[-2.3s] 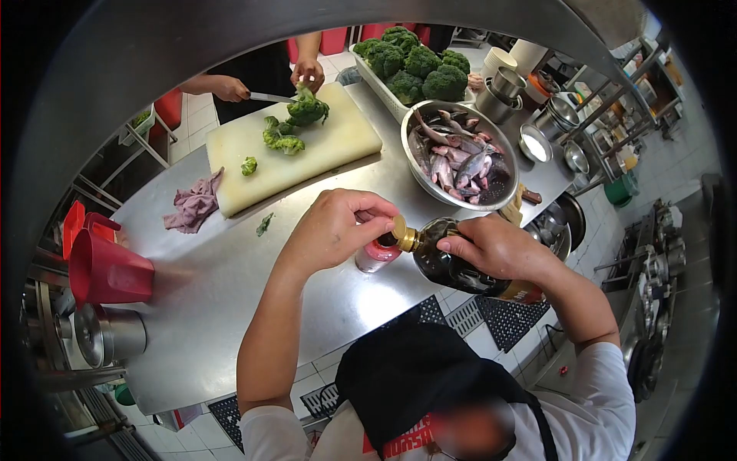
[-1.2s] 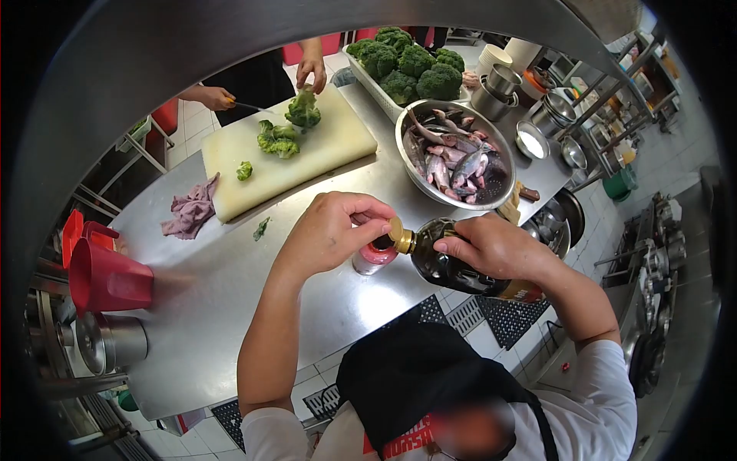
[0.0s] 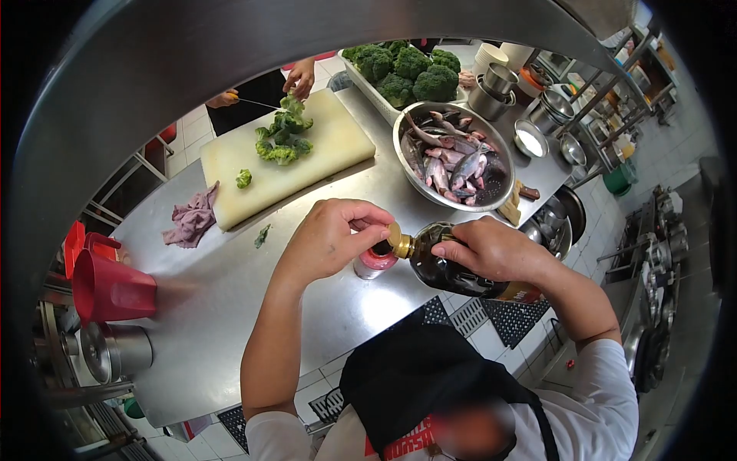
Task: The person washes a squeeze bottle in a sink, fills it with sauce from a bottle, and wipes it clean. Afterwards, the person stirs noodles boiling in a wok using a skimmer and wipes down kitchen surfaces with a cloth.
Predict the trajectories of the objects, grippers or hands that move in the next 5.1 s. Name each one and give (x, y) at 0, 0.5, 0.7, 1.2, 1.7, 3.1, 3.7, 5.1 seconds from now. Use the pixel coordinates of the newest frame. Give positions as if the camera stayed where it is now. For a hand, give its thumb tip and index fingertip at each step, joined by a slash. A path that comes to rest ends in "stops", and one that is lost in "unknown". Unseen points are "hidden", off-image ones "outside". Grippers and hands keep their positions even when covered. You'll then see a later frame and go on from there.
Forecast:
large dark sauce bottle with gold cap: (468, 266) (468, 269) (463, 280) (542, 287) (540, 305) hidden hidden hidden
small red bottle cap: hidden hidden hidden hidden (425, 251) (425, 251) (390, 245) hidden
right hand: (437, 252)/(462, 254) (433, 257)/(452, 263) (434, 255)/(440, 260) (550, 268)/(526, 278) (550, 310)/(544, 313) (427, 316)/(425, 312) (402, 248)/(383, 243) (370, 263)/(362, 239)

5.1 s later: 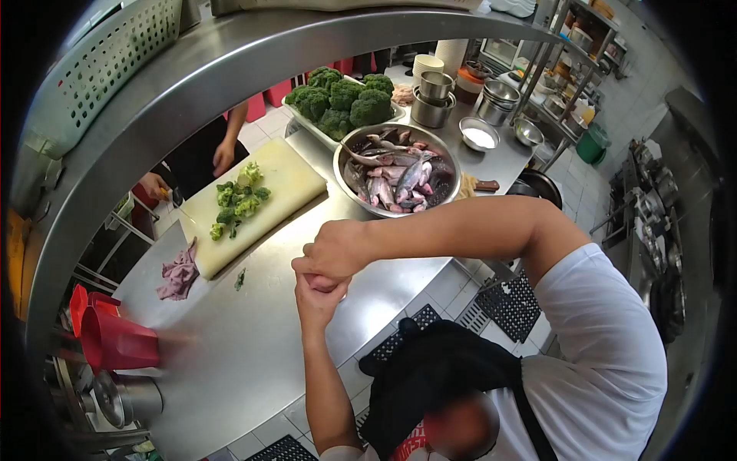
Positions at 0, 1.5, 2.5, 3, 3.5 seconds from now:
red squeeze bottle: (325, 282) (344, 287) (345, 285) (343, 288) (355, 292)
tan cleaning cloth: (466, 187) (505, 162) (369, 295) (351, 280) (349, 290)
left hand: (349, 279)/(318, 260) (369, 274)/(322, 279) (361, 283)/(315, 276) (349, 279)/(326, 273) (359, 284)/(325, 287)
right hand: (320, 283)/(311, 263) (508, 156)/(499, 144) (354, 282)/(345, 284) (346, 262)/(329, 261) (336, 287)/(331, 295)

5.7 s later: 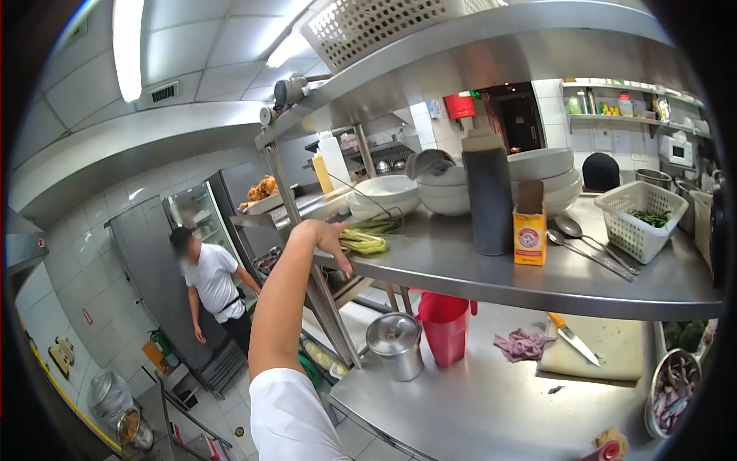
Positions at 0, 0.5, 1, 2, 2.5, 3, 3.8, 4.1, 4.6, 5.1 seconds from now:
red squeeze bottle: (606, 453) (606, 453) (606, 453) (606, 453) (613, 457) (601, 455) (606, 440) (592, 430) (539, 405) (577, 444)
small red bottle cap: (611, 449) (611, 449) (611, 449) (611, 449) (613, 450) (600, 451) hidden hidden hidden (573, 434)
tan cleaning cloth: (610, 439) (610, 439) (610, 439) (610, 439) (609, 451) (605, 453) hidden (607, 418) outside outside
bunch of green vegetable stalks: hidden (337, 255) (162, 182) hidden hidden hidden hidden hidden hidden hidden

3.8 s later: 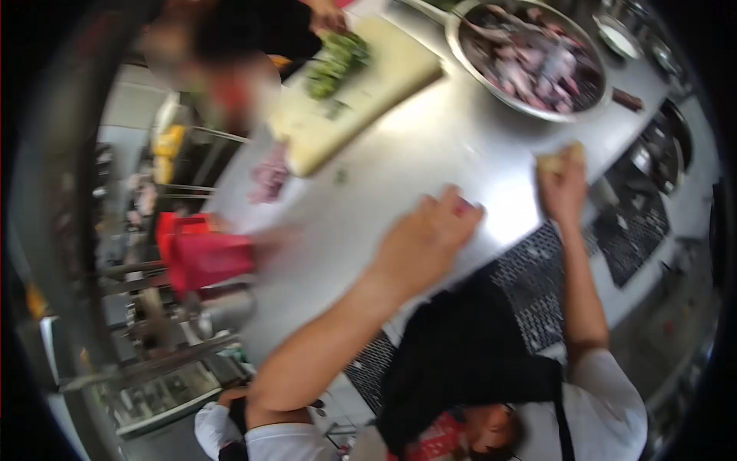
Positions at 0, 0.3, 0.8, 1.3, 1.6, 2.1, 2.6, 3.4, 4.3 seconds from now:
red squeeze bottle: (463, 210) (406, 234) (285, 290) (419, 247) (457, 196) (436, 206) stops
small red bottle cap: hidden hidden hidden (388, 254) (403, 236) (429, 204) stops
tan cleaning cloth: (557, 163) (451, 138) (521, 185) (529, 181) (651, 150) (545, 183) stops
left hand: (461, 234)/(473, 218) (380, 259)/(400, 221) (257, 317)/(259, 284) (395, 272)/(399, 235) (449, 214)/(454, 179) (458, 243)/(428, 229) (435, 321)/(415, 307) (629, 274)/(626, 255) unknown
right hand: (549, 165)/(567, 145) (447, 145)/(448, 132) (518, 210)/(515, 199) (556, 187)/(555, 171) (659, 156)/(655, 145) (519, 220)/(497, 190) (529, 313)/(512, 284) unknown

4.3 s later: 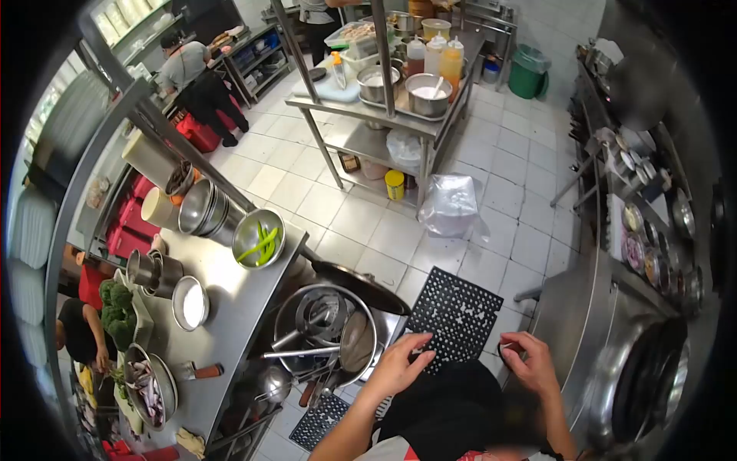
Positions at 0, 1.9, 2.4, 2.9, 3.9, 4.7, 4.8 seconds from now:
white paper towel: hidden outside (406, 130) (367, 436) outside outside outside
crumpled white paper towel: hidden hidden hidden (311, 439) hidden outside outside
left hand: (433, 355)/(428, 336) outside (391, 87)/(378, 97) outside/(336, 458) outside outside outside
right hand: (506, 352)/(505, 338) (524, 158)/(525, 154) (449, 101)/(435, 81) (342, 435)/(320, 440) outside outside outside

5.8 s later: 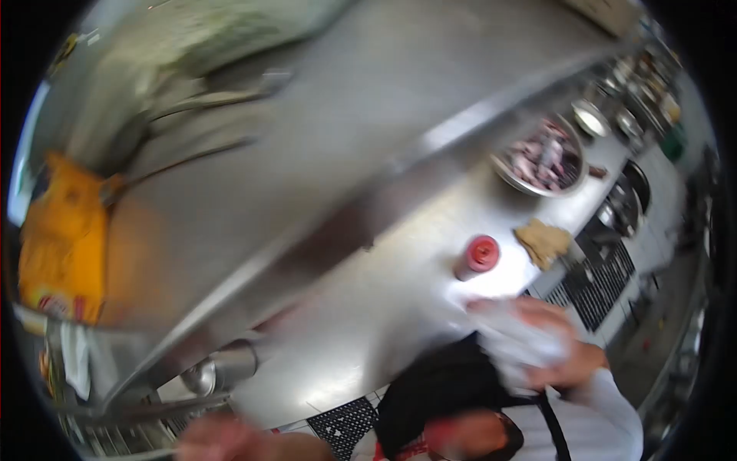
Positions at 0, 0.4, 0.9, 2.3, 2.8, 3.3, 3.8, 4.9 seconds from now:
red squeeze bottle: (477, 258) (475, 259) (473, 259) (496, 279) (496, 256) (498, 257) (487, 434) outside
small red bottle cap: (484, 251) (483, 251) (482, 252) (502, 272) hidden hidden hidden outside
crumpled white paper towel: (518, 342) (467, 234) (469, 247) hidden (459, 247) hidden hidden (572, 330)
left hand: outside/(190, 445) (481, 317)/(447, 265) (491, 265)/(451, 246) (491, 266)/(488, 238) (492, 248)/(482, 237) (500, 262)/(484, 253) (513, 451)/outside outside
right hand: (481, 400)/(474, 346) (479, 247)/(469, 220) (473, 243)/(462, 251) (449, 256)/(439, 262) (469, 245)/(456, 253) (469, 251)/(456, 262) (485, 420)/(476, 434) (570, 331)/(563, 330)

